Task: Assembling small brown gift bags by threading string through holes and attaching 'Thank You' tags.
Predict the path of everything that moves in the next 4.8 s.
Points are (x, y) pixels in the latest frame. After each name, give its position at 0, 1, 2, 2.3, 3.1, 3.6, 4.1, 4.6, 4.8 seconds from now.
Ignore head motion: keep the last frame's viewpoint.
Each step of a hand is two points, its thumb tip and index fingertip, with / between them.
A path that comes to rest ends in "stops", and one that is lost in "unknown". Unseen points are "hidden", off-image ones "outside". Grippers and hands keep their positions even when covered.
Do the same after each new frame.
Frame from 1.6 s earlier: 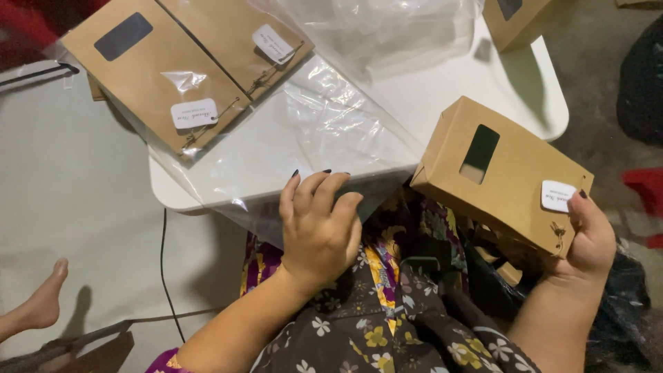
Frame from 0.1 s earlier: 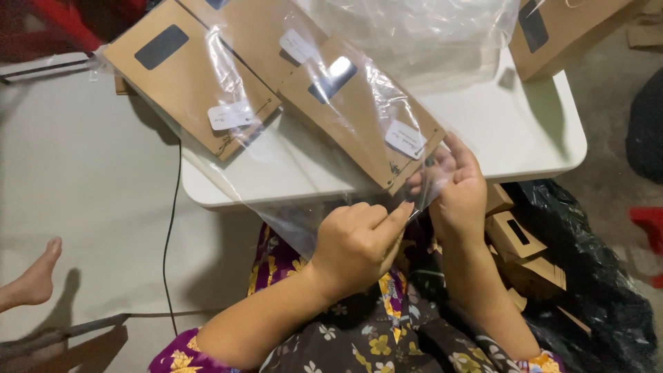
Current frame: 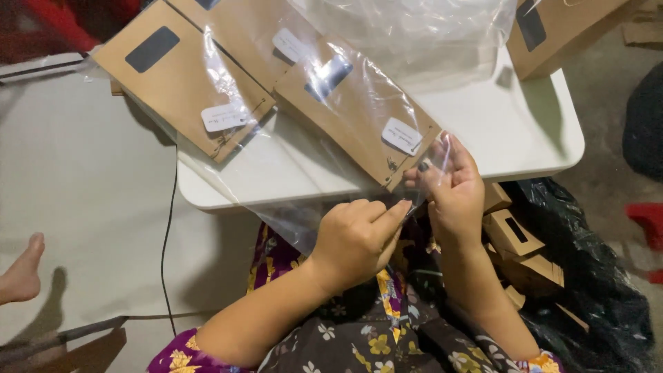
brown gift bag with window and tag: (561, 31) (626, 67) (400, 242) (417, 243) (390, 259) (388, 255) (379, 265) (403, 289) (416, 284)
left hand: (400, 221)/(408, 203) (377, 223)/(388, 209) (335, 194)/(341, 188) (280, 183)/(284, 175) (240, 189)/(253, 184) (326, 199)/(332, 211) (351, 202)/(345, 219) (366, 200)/(374, 206) (369, 195)/(364, 205)
right hand: (423, 172)/(441, 138) (574, 140)/(608, 99) (428, 243)/(425, 214) (444, 242)/(441, 214) (429, 252)/(425, 222) (415, 251)/(411, 217) (421, 233)/(407, 226) (397, 231)/(365, 220) (398, 230)/(386, 229)

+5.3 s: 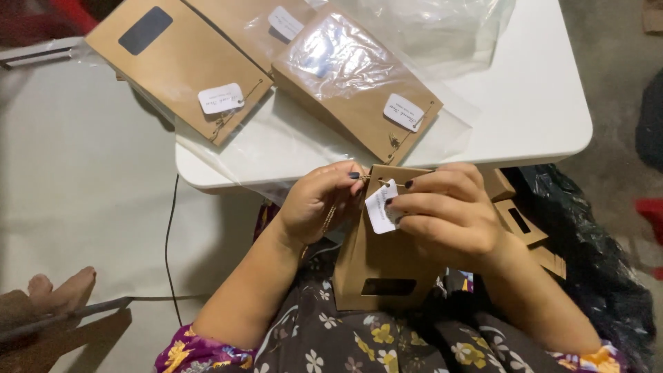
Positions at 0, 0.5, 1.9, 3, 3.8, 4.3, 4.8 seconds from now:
brown gift bag with window and tag: (385, 240) (385, 241) (388, 241) (407, 248) (392, 255) (393, 254) (396, 245)
left hand: (359, 179)/(352, 191) (363, 181)/(366, 196) (379, 188)/(387, 202) (340, 187)/(347, 193) (384, 224)/(404, 198) (398, 226)/(413, 197) (378, 175)/(400, 166)
right hand: (407, 221)/(405, 226) (403, 212)/(424, 186) (424, 198)/(425, 188) (469, 195)/(454, 191) (453, 200)/(434, 198) (453, 201)/(432, 193) (447, 186)/(436, 192)

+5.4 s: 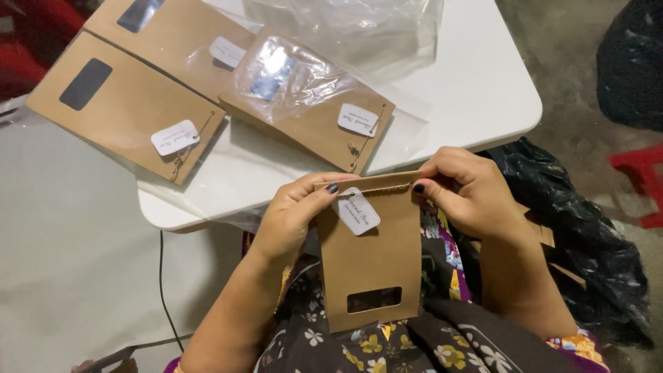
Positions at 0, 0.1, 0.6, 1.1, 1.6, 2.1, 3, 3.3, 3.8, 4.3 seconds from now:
left hand: (336, 190)/(354, 179) (333, 183)/(350, 171) (367, 183)/(375, 194) (362, 180)/(377, 185) (373, 186)/(374, 169) (376, 183)/(376, 189) (379, 195)/(374, 193) (359, 186)/(361, 186) (368, 185)/(373, 182) (382, 189)/(384, 180)
right hand: (414, 184)/(412, 180) (408, 184)/(408, 181) (414, 182)/(417, 189) (414, 197)/(424, 187) (410, 189)/(412, 180) (413, 182)/(407, 176) (409, 180)/(410, 174) (410, 181)/(411, 183) (424, 179)/(430, 181) (410, 188)/(409, 183)

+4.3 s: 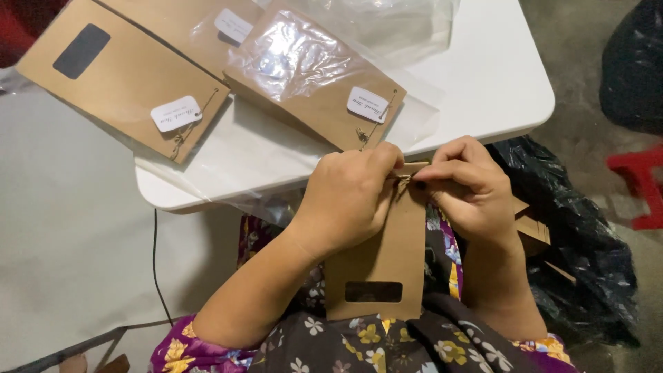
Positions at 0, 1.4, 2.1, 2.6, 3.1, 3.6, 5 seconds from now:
brown gift bag with window and tag: (379, 242) (383, 251) (467, 225) (442, 234) (407, 210) (385, 192) (266, 152)
clear plastic packing sleeve: (226, 93) (226, 93) (226, 93) (227, 104) stops
left hand: (391, 178)/(394, 168) (398, 181)/(395, 184) (353, 232)/(328, 214) (329, 221)/(341, 206) (337, 226)/(345, 214) (343, 224)/(351, 218) (376, 297)/(378, 292)
right hand: (419, 178)/(418, 173) (404, 193)/(419, 188) (541, 221)/(520, 196) (504, 229)/(489, 209) (464, 226)/(456, 211) (442, 222)/(439, 209) (377, 176)/(367, 196)

